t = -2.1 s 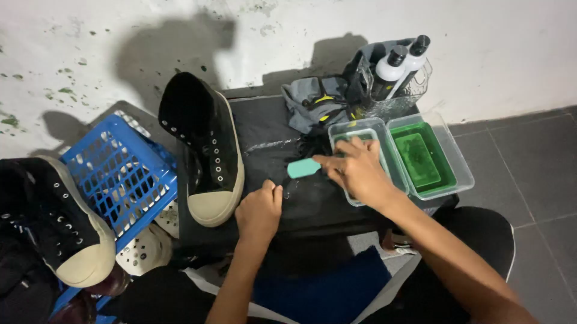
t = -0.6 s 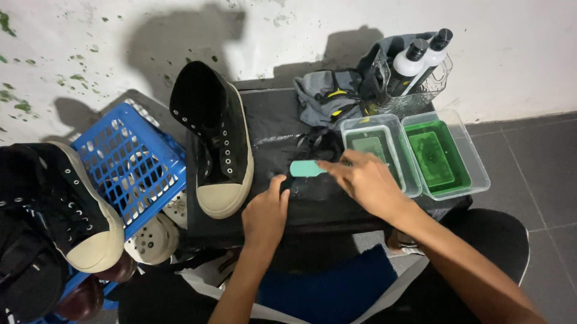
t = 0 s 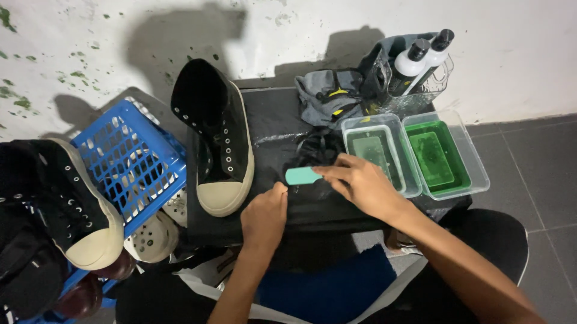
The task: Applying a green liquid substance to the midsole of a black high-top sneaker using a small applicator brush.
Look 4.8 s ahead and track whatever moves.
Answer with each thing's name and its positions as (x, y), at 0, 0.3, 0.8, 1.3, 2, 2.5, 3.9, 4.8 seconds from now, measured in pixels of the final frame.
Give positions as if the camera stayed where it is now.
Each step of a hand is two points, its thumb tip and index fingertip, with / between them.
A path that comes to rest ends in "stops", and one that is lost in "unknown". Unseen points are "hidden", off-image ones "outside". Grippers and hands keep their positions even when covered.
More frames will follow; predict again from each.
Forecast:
small mint-green brush: (309, 175) (307, 174) (308, 180) (310, 173) (320, 159) (318, 161) (296, 177) (303, 180)
left hand: (284, 195)/(282, 195) (285, 194)/(279, 198) (284, 192)/(280, 197) (283, 193)/(279, 196) (284, 195)/(279, 196) (284, 195)/(287, 189) (277, 207)/(284, 191) (272, 204)/(286, 185)
right hand: (330, 176)/(318, 177) (327, 177)/(317, 173) (322, 179)/(316, 178) (325, 174)/(319, 171) (336, 160)/(329, 158) (332, 162)/(328, 161) (320, 201)/(310, 188) (326, 205)/(310, 183)

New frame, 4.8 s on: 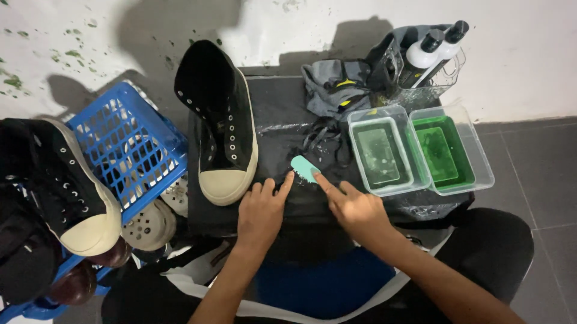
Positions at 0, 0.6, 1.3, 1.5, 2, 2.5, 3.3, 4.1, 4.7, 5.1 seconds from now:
left hand: (275, 195)/(290, 176) (278, 200)/(282, 186) (276, 200)/(287, 179) (276, 200)/(284, 185) (272, 195)/(285, 183) (271, 194)/(275, 189) (280, 182)/(278, 186) (280, 186)/(273, 182) (280, 186)/(272, 182) (285, 186)/(287, 175)

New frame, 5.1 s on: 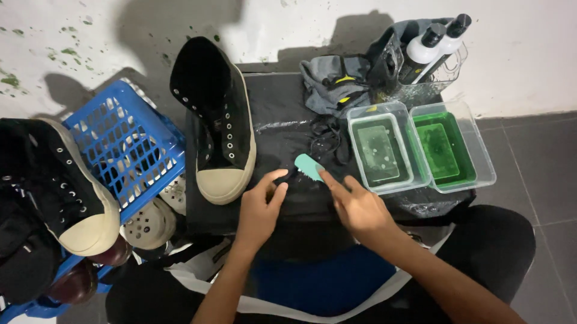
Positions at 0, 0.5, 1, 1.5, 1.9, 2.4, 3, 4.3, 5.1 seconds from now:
small mint-green brush: (312, 169) (310, 176) (309, 177) (310, 171) (306, 180) (308, 176) (313, 169) (321, 162) (391, 141)
left hand: (283, 185)/(286, 174) (280, 183)/(292, 169) (281, 183)/(289, 171) (285, 182)/(286, 186) (291, 188)/(287, 190) (289, 186)/(293, 192) (285, 185)/(289, 184) (276, 197)/(284, 185) (285, 192)/(283, 184)
right hand: (334, 197)/(321, 174) (333, 202)/(318, 179) (334, 205)/(319, 184) (337, 205)/(320, 179) (330, 206)/(314, 184) (333, 202)/(315, 180) (339, 196)/(320, 176) (343, 189)/(329, 175) (404, 151)/(399, 146)

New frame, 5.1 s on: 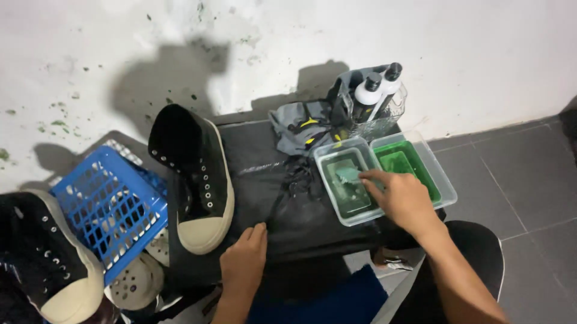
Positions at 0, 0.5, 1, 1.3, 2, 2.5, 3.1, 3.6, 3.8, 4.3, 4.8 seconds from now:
small mint-green brush: (353, 176) (301, 196) (286, 211) (289, 209) (285, 211) (290, 206) (285, 210) (298, 191) (289, 204) (303, 182) (291, 193)
left hand: (266, 236)/(264, 227) (266, 236)/(264, 230) (265, 235)/(263, 230) (263, 236)/(261, 228) (260, 235)/(258, 234) (260, 239)/(258, 232) (257, 240)/(254, 241) (258, 239)/(254, 236) (258, 239)/(255, 234) (259, 239)/(255, 235) (263, 236)/(254, 246)
right hand: (366, 184)/(362, 179) (328, 222)/(310, 198) (309, 237)/(295, 211) (313, 236)/(299, 209) (311, 241)/(294, 213) (308, 236)/(299, 208) (309, 206)/(289, 203) (319, 190)/(301, 182) (315, 199)/(293, 193) (324, 189)/(309, 171) (306, 198)/(296, 186)

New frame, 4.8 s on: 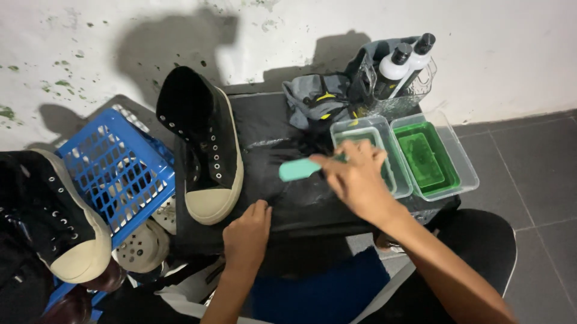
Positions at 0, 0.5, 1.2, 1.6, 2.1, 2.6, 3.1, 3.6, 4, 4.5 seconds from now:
small mint-green brush: (305, 167) (293, 180) (295, 176) (301, 166) (294, 178) (294, 176) (317, 149) (310, 161) (314, 160) (316, 164)
black shoelace: (309, 150) (305, 156) (304, 155) (305, 150) (304, 154) (304, 154) (298, 164) (307, 148) stops
left hand: (270, 209)/(261, 218) (268, 208)/(264, 211) (268, 208)/(264, 212) (269, 208)/(264, 215) (269, 208)/(265, 211) (268, 209)/(263, 213) (269, 210)/(263, 219) (270, 210)/(263, 219) (281, 211)/(267, 194) (283, 201)/(274, 189)
right hand: (320, 174)/(310, 161) (311, 183)/(300, 176) (317, 176)/(303, 172) (324, 164)/(309, 159) (314, 176)/(300, 173) (318, 173)/(301, 172) (336, 155)/(323, 143) (326, 168)/(322, 158) (326, 172)/(325, 157) (327, 174)/(325, 161)

